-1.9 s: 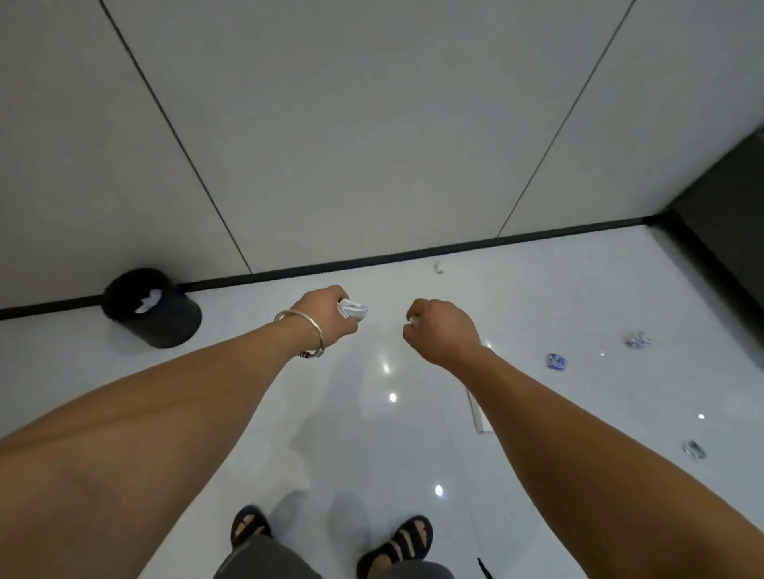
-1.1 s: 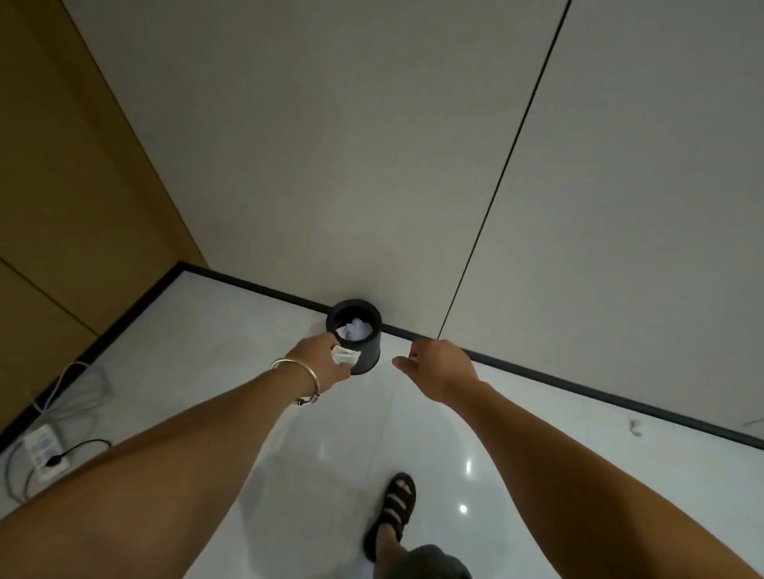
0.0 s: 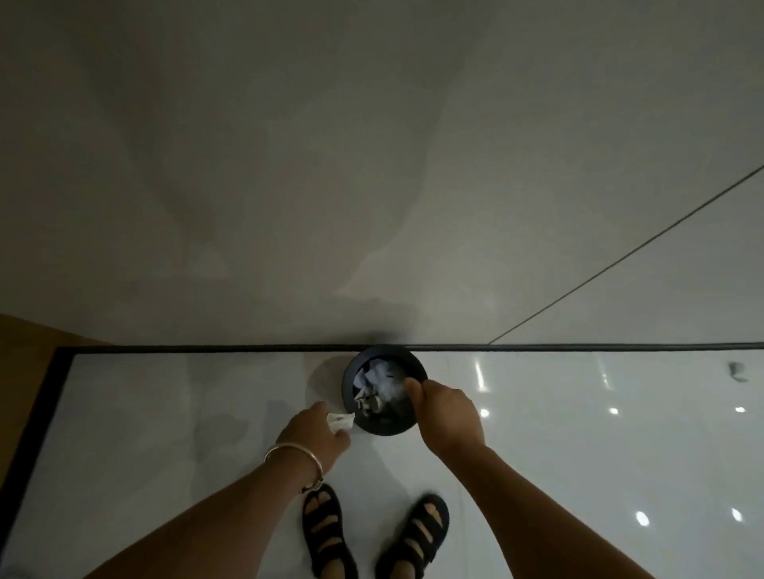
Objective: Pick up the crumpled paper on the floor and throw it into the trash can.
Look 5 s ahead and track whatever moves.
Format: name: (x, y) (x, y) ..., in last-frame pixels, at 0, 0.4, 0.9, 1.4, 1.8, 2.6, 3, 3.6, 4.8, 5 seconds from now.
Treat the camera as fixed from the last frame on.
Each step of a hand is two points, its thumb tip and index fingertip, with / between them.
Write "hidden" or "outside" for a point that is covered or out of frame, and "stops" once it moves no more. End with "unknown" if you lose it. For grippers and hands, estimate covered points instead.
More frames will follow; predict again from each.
crumpled white paper: (341, 421) (367, 395) (373, 399) hidden hidden hidden hidden hidden hidden hidden
left hand: (345, 427)/(333, 419) (374, 404)/(364, 395) (371, 414)/(361, 393) (423, 416)/(414, 387) (626, 530)/(610, 457) outside outside outside outside outside
right hand: (411, 388)/(412, 396) (401, 371)/(398, 389) (414, 386)/(409, 390) (490, 415)/(508, 410) outside unknown

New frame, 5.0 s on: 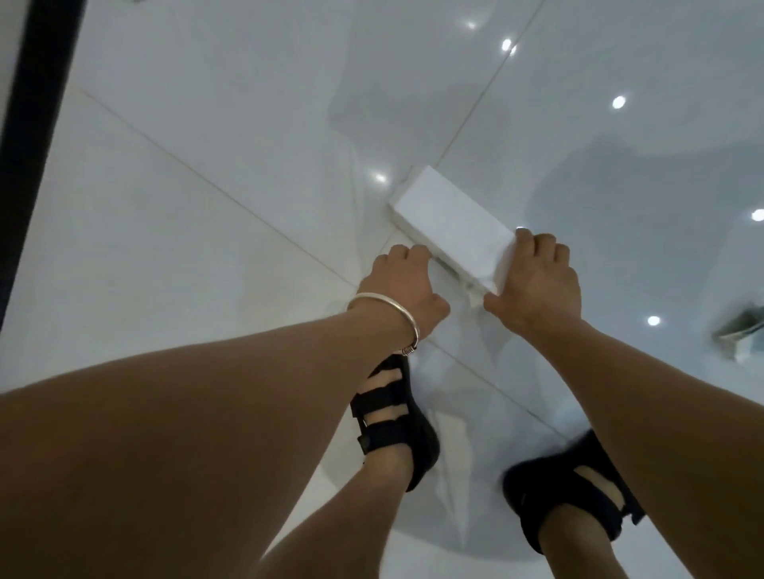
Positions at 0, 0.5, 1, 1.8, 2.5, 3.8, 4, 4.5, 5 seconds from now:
long white cardboard box: (455, 229) (593, 359) (551, 350) hidden hidden hidden hidden outside outside
crushed paper cup: (743, 334) (743, 334) (743, 334) hidden hidden hidden hidden outside outside
left hand: (438, 291)/(425, 249) (567, 374)/(545, 309) (554, 363)/(526, 319) (441, 155)/(292, 53) unknown
right hand: (489, 298)/(525, 236) (627, 385)/(616, 307) (699, 348)/outside unknown

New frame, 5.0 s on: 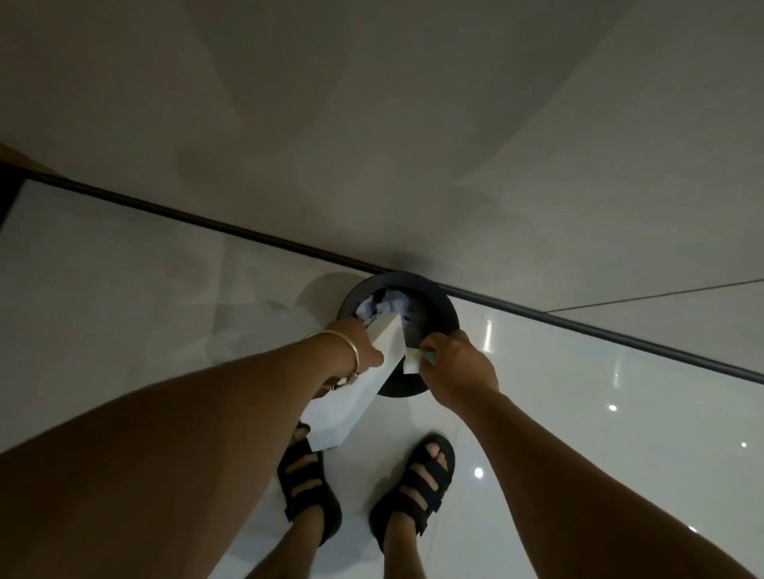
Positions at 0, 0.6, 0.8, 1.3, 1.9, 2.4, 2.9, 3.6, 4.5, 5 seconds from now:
long white cardboard box: (361, 380) (380, 325) (376, 317) stops
left hand: (376, 355)/(359, 347) (376, 308)/(358, 298) (367, 351)/(350, 326) (467, 436)/(446, 386) unknown
right hand: (422, 357)/(425, 342) (417, 370)/(419, 349) (429, 384)/(436, 360) (663, 536)/(678, 474) unknown

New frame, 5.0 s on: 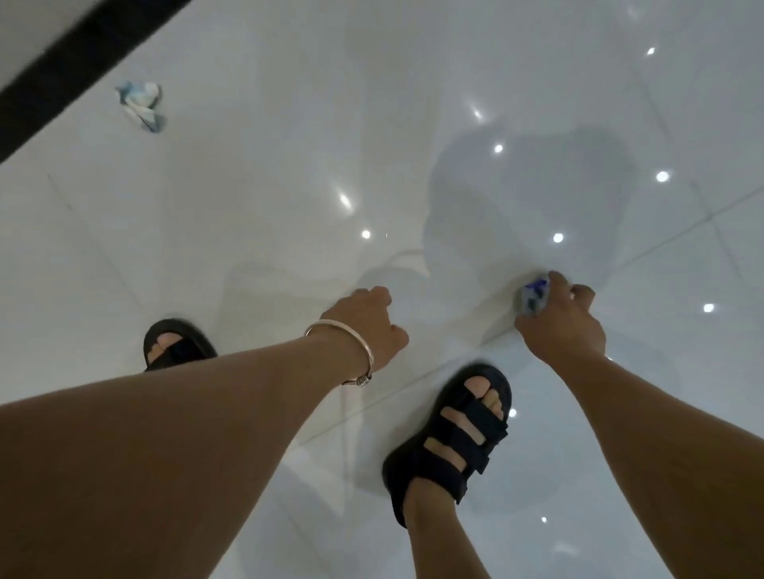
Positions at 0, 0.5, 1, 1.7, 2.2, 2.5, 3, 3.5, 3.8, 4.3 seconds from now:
crumpled blue patterned paper: (534, 294) (392, 325) (368, 335) outside outside outside outside hidden hidden hidden
crumpled white and light blue paper: (141, 105) (141, 105) (141, 105) (141, 105) (141, 105) (157, 204) outside hidden hidden hidden
left hand: (397, 321)/(385, 292) (390, 312)/(374, 287) (304, 334)/(296, 313) outside/(1, 264) outside (1, 375)/(2, 390) outside unknown
right hand: (523, 319)/(550, 280) (473, 315)/(472, 296) (383, 328)/(389, 314) (147, 230)/(139, 173) (122, 146)/(109, 75) (153, 235)/(156, 194) outside unknown

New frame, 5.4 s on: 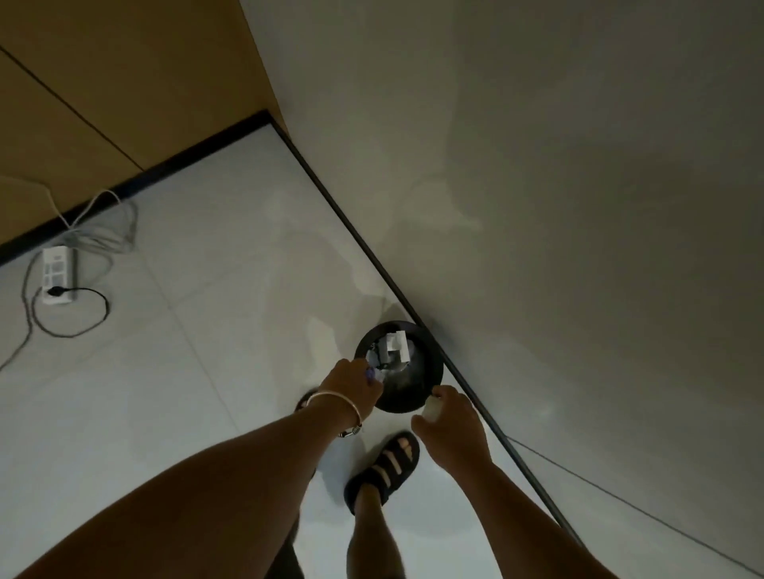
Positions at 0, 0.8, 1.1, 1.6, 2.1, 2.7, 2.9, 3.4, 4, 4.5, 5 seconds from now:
left hand: (375, 371)/(364, 383) (355, 381)/(356, 352) (354, 362)/(363, 325) outside unknown
right hand: (414, 420)/(427, 394) (398, 395)/(416, 380) (415, 398)/(452, 388) outside unknown

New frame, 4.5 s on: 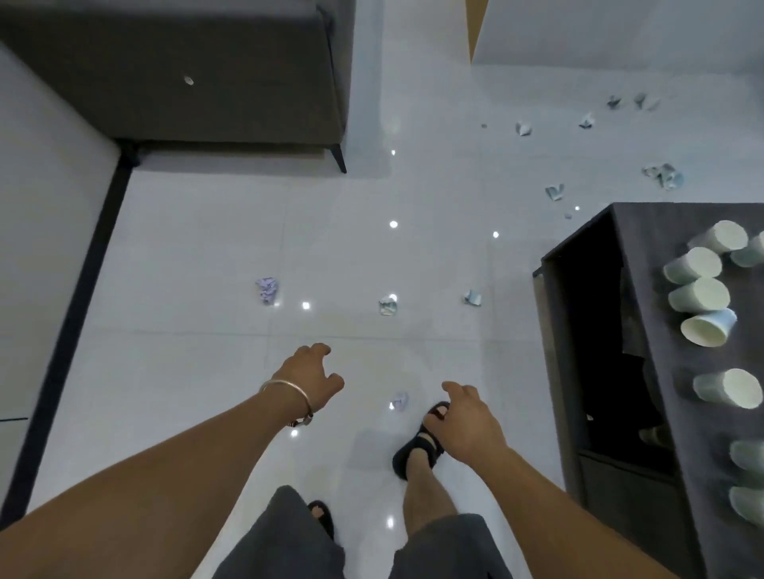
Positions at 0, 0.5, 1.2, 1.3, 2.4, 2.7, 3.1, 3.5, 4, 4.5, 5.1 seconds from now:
small crumpled lilac paper: (399, 401) (399, 401) (369, 365) (367, 357) (284, 326) (219, 304) (70, 395) outside hidden hidden hidden
crushed blue and white paper cup: (388, 306) (388, 306) (388, 306) (388, 306) (313, 306) (268, 271) (135, 311) outside hidden hidden hidden
left hand: (337, 375)/(325, 346) (364, 382)/(356, 373) (374, 362)/(371, 365) (371, 354)/(370, 358) (285, 325)/(281, 313) (221, 306)/(215, 296) (82, 400)/(65, 383) outside unknown
right hand: (428, 414)/(445, 382) (392, 398)/(403, 380) (362, 377)/(365, 349) (359, 369)/(362, 341) (311, 312)/(309, 297) (265, 279)/(261, 259) (142, 327)/(124, 294) outside unknown

